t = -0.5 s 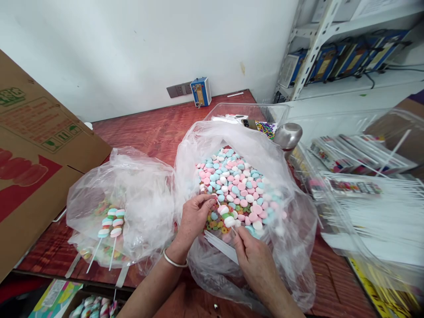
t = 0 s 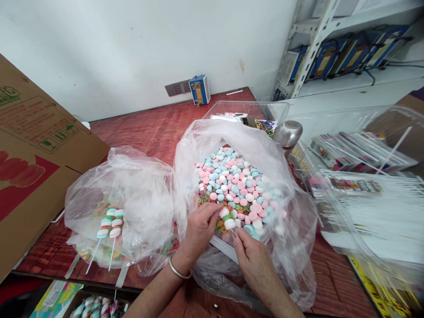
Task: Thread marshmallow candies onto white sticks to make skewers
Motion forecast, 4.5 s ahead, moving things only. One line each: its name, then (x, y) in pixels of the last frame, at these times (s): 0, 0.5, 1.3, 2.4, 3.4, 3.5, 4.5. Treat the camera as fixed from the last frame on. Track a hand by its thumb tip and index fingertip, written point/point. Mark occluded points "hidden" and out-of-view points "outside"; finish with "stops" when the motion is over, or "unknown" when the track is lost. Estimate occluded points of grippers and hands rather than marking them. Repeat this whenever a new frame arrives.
marshmallow skewer with white bottom candy: (229, 222) (231, 221) (233, 218) (266, 210) (267, 197) (265, 205) (258, 222)
pink and white marshmallow: (224, 213) (226, 213) (228, 210) (260, 202) (263, 191) (259, 197) (252, 214)
blue and white marshmallow: hidden hidden hidden hidden (252, 207) (246, 201) (245, 200)
left hand: (220, 212)/(225, 206) (205, 191)/(207, 191) (225, 197)/(226, 196) (242, 188)/(247, 185) (261, 213)/(257, 205) (256, 206)/(251, 200) (250, 205)/(249, 195)
right hand: (235, 235)/(233, 247) (236, 234)/(238, 248) (240, 236)/(237, 245) (268, 226)/(263, 236) (264, 214)/(257, 219) (268, 222)/(258, 228) (262, 235)/(252, 243)

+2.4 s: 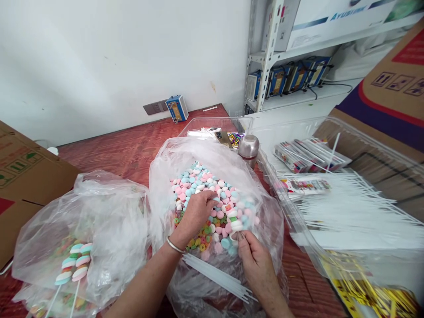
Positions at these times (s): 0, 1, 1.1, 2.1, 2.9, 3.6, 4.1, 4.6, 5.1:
marshmallow skewer with white bottom candy: (235, 221) (233, 208) (231, 216) (228, 235) (215, 231) (172, 249) (129, 255) (84, 261) (84, 261)
pink and white marshmallow: (232, 213) (231, 202) (229, 209) (224, 227) (213, 226) hidden hidden hidden hidden
blue and white marshmallow: hidden (222, 219) (217, 214) (217, 213) (208, 215) hidden hidden hidden hidden
left hand: (216, 201)/(220, 197) (229, 225)/(228, 217) (225, 218)/(223, 212) (221, 218)/(222, 207) (207, 211)/(212, 201) (162, 228)/(167, 218) (98, 238)/(96, 232) (168, 242)/(174, 244) (191, 247)/(195, 249)
right hand: (239, 236)/(237, 248) (233, 225)/(229, 231) (236, 233)/(231, 241) (232, 247)/(226, 257) (222, 250)/(217, 253) (179, 276)/(176, 272) (220, 274)/(220, 279) (216, 273)/(216, 281) (219, 272)/(215, 274)

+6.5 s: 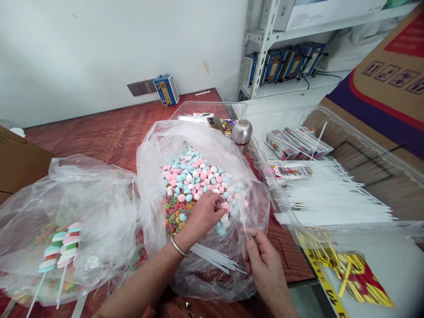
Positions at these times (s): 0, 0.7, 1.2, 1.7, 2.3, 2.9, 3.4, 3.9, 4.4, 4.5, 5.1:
marshmallow skewer with pink bottom candy: (244, 227) (226, 233) (226, 234) (209, 231) (202, 222) (201, 220) (198, 221) (201, 223) (205, 217) (209, 219) (229, 210)
pink marshmallow: (225, 206) (213, 204) (217, 210) (208, 229) (202, 223) (201, 220) (199, 221) (201, 223) (207, 219) (210, 221) (229, 212)
left hand: (223, 209)/(224, 206) (219, 209)/(215, 201) (222, 217)/(219, 209) (207, 239)/(216, 224) (190, 205)/(194, 208) (188, 205)/(193, 206) (191, 203)/(190, 202) (195, 207)/(193, 208) (203, 209)/(204, 211) (207, 213)/(207, 215) (201, 190)/(205, 190)
right hand: (245, 236)/(238, 232) (230, 247)/(220, 236) (227, 242)/(219, 235) (213, 236)/(214, 245) (204, 225)/(209, 237) (204, 222)/(199, 234) (201, 224)/(200, 237) (207, 232)/(205, 238) (213, 231)/(207, 232) (212, 229)/(205, 226) (230, 217)/(226, 225)

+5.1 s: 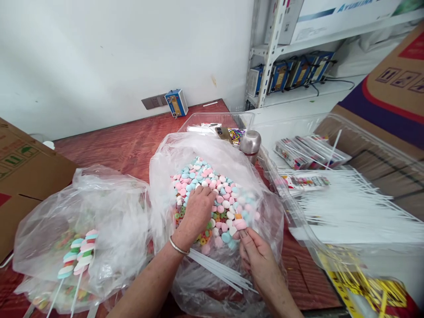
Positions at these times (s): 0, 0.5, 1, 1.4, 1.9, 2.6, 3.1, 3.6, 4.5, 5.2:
marshmallow skewer with pink bottom candy: (240, 223) (240, 223) (238, 218) (237, 209) (228, 233) (224, 231) (214, 233) stops
pink marshmallow: (240, 224) (241, 225) (238, 219) (236, 209) (229, 235) (226, 233) (216, 238) stops
light blue marshmallow: hidden hidden hidden (225, 214) (214, 204) (217, 215) (209, 225) stops
left hand: (210, 200)/(214, 200) (218, 198)/(220, 195) (221, 204)/(222, 200) (232, 220)/(227, 212) (217, 210)/(214, 201) (219, 221)/(219, 213) (188, 216)/(192, 215) (196, 220)/(196, 220) (195, 219)/(202, 214) (200, 217)/(199, 217)
right hand: (242, 230)/(237, 239) (242, 230)/(236, 239) (236, 225)/(234, 235) (229, 218)/(229, 222) (231, 243)/(228, 259) (225, 240)/(220, 247) (220, 244)/(225, 260) stops

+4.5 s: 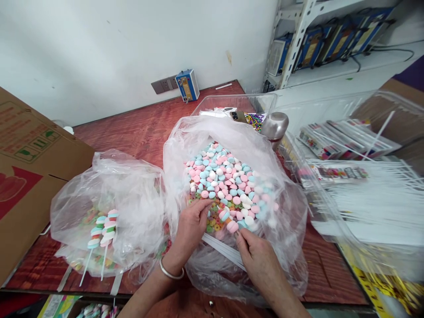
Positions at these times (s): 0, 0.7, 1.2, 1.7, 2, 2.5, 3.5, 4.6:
marshmallow skewer with pink bottom candy: (229, 222) (229, 220) (224, 216) (226, 219) (237, 212) (257, 214) (254, 213) (253, 208)
pink marshmallow: (233, 227) (232, 225) (227, 221) (229, 223) (241, 217) (259, 220) (255, 219) (255, 215)
light blue marshmallow: (225, 215) (224, 213) (219, 209) (223, 214) (235, 206) (254, 207) (250, 207) (251, 201)
left hand: (209, 205)/(216, 201) (216, 204)/(214, 203) (213, 200)/(211, 200) (219, 205)/(229, 210) (220, 196)/(226, 188) (225, 179)/(227, 180) (241, 179)/(241, 181) (240, 201)/(234, 192)
right hand: (238, 232)/(239, 249) (238, 232)/(240, 247) (238, 234)/(226, 225) (234, 233)/(227, 231) (239, 220)/(230, 225) (261, 224)/(251, 230) (259, 224)/(249, 229) (255, 223)/(250, 229)

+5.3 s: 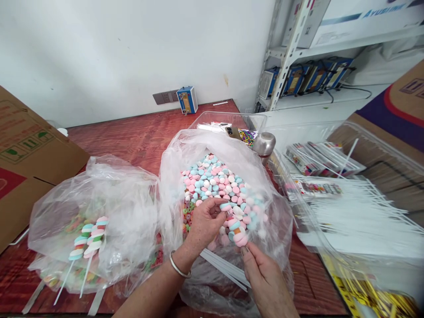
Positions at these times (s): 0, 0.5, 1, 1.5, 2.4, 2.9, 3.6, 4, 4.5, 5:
marshmallow skewer with pink bottom candy: (238, 232) (229, 227) (185, 231) (75, 240) (68, 248) stops
white stick: hidden hidden hidden hidden (212, 255) (282, 232) (244, 236) (242, 232) (237, 235) (239, 237)
pink marshmallow: (241, 239) (232, 233) hidden hidden (65, 254) stops
light blue marshmallow: (234, 224) (226, 221) hidden hidden (71, 242) stops
blue and pink marshmallow: (225, 208) (219, 208) (177, 219) (75, 231) stops
blue marshmallow: hidden hidden hidden hidden hidden hidden hidden hidden (197, 204) (205, 198)
left hand: (228, 213)/(228, 202) (218, 201)/(218, 202) (183, 210)/(187, 210) (85, 227)/(84, 235) (199, 241)/(204, 242) (218, 266)/(224, 249) (207, 206)/(215, 201) (205, 207)/(209, 205) (198, 208)/(199, 201) (203, 201)/(207, 196)
right hand: (241, 247)/(235, 254) (235, 244)/(229, 249) (207, 261)/(202, 243) (219, 263)/(218, 263) (224, 265)/(221, 252) (262, 238)/(248, 231) (247, 242)/(239, 240) (248, 239)/(242, 245) (241, 239)/(236, 247) (242, 243)/(237, 250)

